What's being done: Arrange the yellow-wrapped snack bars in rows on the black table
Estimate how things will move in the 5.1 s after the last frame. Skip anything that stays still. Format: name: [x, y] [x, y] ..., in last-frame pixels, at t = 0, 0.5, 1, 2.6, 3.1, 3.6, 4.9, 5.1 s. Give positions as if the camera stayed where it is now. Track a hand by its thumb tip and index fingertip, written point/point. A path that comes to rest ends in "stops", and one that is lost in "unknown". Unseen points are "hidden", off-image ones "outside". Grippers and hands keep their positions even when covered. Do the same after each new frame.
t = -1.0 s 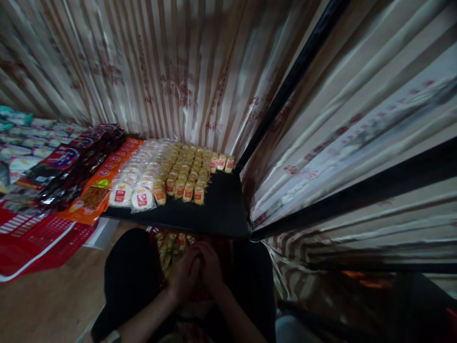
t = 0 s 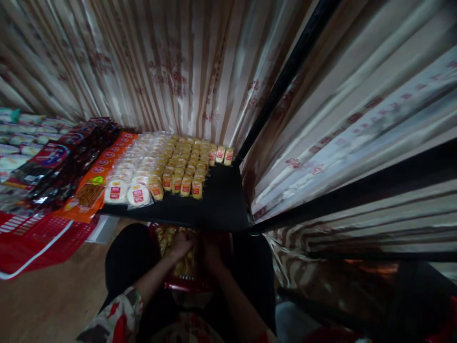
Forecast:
yellow-wrapped snack bar: hidden [195, 237] [210, 217] [221, 160] stops
left hand: [192, 238]/[194, 241] [196, 242]/[195, 237] [209, 218]/[214, 211] [234, 169]/[234, 163] unknown
right hand: [202, 247]/[197, 236] [197, 252]/[193, 238] [213, 225]/[210, 216] unknown

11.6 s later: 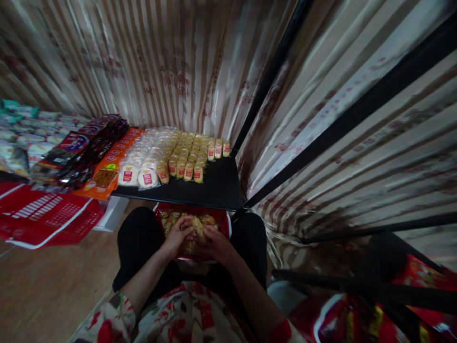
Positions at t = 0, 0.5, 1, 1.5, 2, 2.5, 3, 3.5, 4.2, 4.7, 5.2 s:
yellow-wrapped snack bar: [199, 229] [201, 223] [206, 207] [219, 183] [216, 159] [213, 157] stops
yellow-wrapped snack bar: hidden hidden hidden hidden hidden hidden hidden hidden hidden [200, 221] [207, 202]
left hand: [196, 228]/[192, 220] [196, 217]/[195, 216] [205, 212]/[200, 204] [212, 192]/[214, 186] [220, 166]/[216, 163] [218, 161]/[216, 158] [220, 163]/[219, 158] [214, 198]/[220, 195] [195, 253]/[198, 250] [194, 218]/[199, 218] [206, 199]/[200, 196]
right hand: [204, 229]/[199, 228] [206, 223]/[205, 219] [210, 207]/[215, 202] [220, 184]/[224, 178] [219, 164]/[220, 156] [219, 162]/[218, 158] [216, 168]/[211, 161] [217, 197]/[212, 191] [198, 253]/[194, 251] [205, 231]/[201, 222] [210, 210]/[209, 206]

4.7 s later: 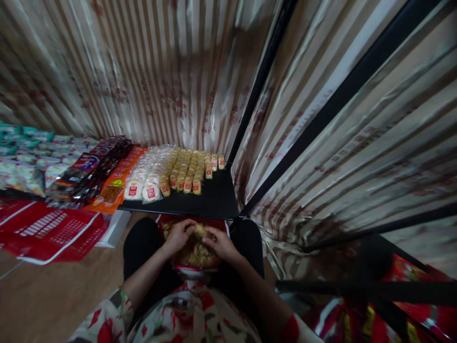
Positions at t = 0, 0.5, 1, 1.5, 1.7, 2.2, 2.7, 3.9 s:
yellow-wrapped snack bar: [199, 230] [205, 211] [212, 208] [211, 194] [213, 192] [217, 183] [210, 173] [207, 175]
left hand: [194, 227]/[198, 227] [203, 209]/[198, 206] [210, 199]/[207, 200] [207, 195]/[206, 189] [211, 195]/[207, 190] [216, 191]/[212, 187] [215, 184]/[211, 181] [212, 187]/[211, 183]
right hand: [204, 239]/[200, 231] [208, 218]/[206, 215] [215, 214]/[213, 208] [222, 201]/[223, 196] [218, 195]/[217, 194] [217, 185]/[219, 183] [213, 177]/[214, 172] [213, 182]/[213, 176]

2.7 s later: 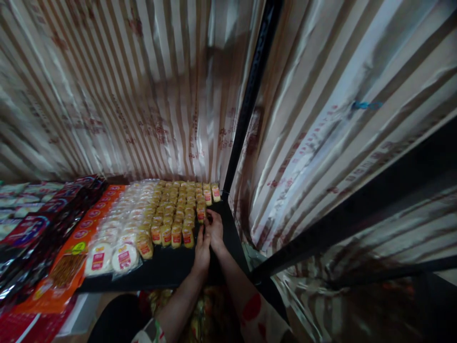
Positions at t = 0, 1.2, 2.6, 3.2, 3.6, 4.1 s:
yellow-wrapped snack bar: hidden hidden [187, 319] [192, 305] [202, 289] [210, 254]
left hand: [208, 233]/[205, 226] [206, 240]/[204, 231] [181, 325]/[182, 321] [189, 296]/[188, 302] [197, 286]/[193, 280] [204, 267]/[205, 255]
right hand: [206, 219]/[206, 211] [206, 227]/[206, 216] [190, 338]/[187, 323] [194, 325]/[192, 305] [202, 304]/[200, 290] [213, 263]/[213, 253]

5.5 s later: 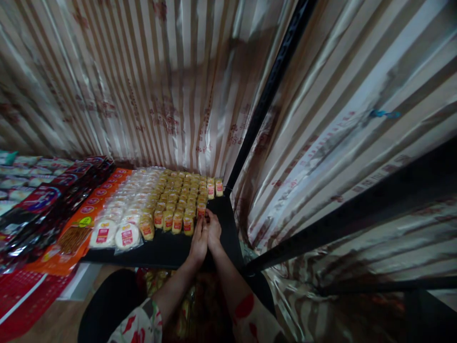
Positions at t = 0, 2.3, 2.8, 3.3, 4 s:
yellow-wrapped snack bar: hidden hidden [187, 285] [194, 276] [207, 258]
right hand: [204, 219]/[204, 210] [194, 301]/[191, 295] [190, 278]/[191, 281] [205, 267]/[203, 264] [218, 251]/[213, 250]

